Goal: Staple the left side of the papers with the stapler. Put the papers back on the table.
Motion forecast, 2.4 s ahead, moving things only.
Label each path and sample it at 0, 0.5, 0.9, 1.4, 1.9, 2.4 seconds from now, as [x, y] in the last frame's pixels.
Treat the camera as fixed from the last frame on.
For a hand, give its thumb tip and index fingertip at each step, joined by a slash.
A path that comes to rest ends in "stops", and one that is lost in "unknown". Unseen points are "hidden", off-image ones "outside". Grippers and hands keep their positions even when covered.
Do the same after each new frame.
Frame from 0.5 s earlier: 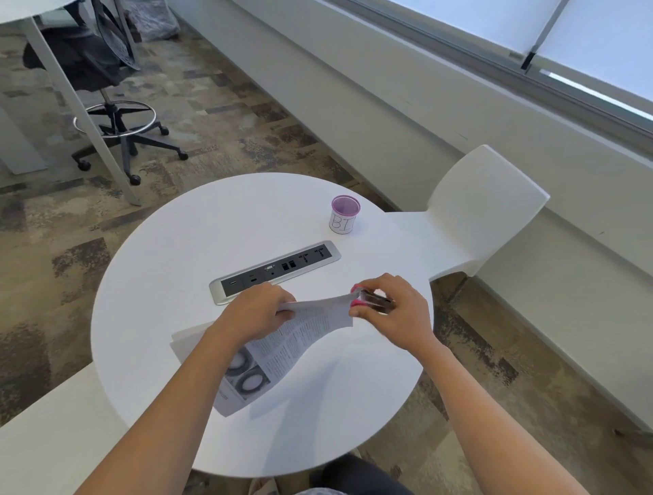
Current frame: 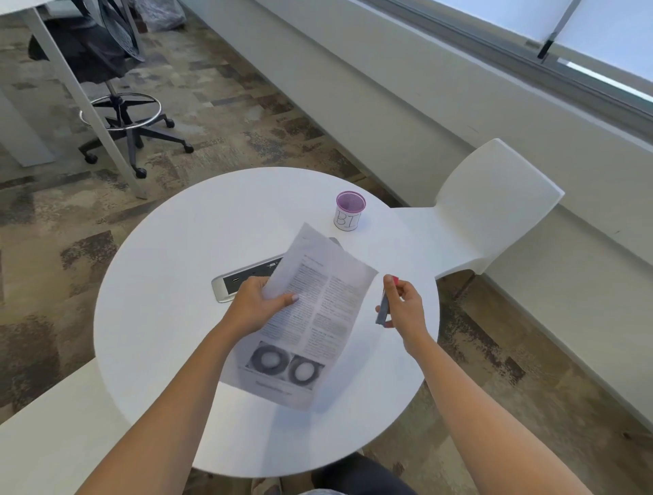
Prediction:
printed papers: [300, 316] [298, 300] [295, 306] [295, 306] [302, 342] [298, 349]
small pink and gray stapler: [387, 301] [361, 317] stops
left hand: [300, 297]/[294, 293] [287, 284]/[280, 281] [284, 290]/[275, 288] [279, 284]/[271, 284] [278, 337]/[252, 330] [287, 360]/[264, 342]
right hand: [386, 275]/[384, 285] [360, 321]/[365, 310] [360, 333]/[364, 318] [335, 314]/[332, 309] [340, 346]/[342, 325] [341, 368]/[334, 343]

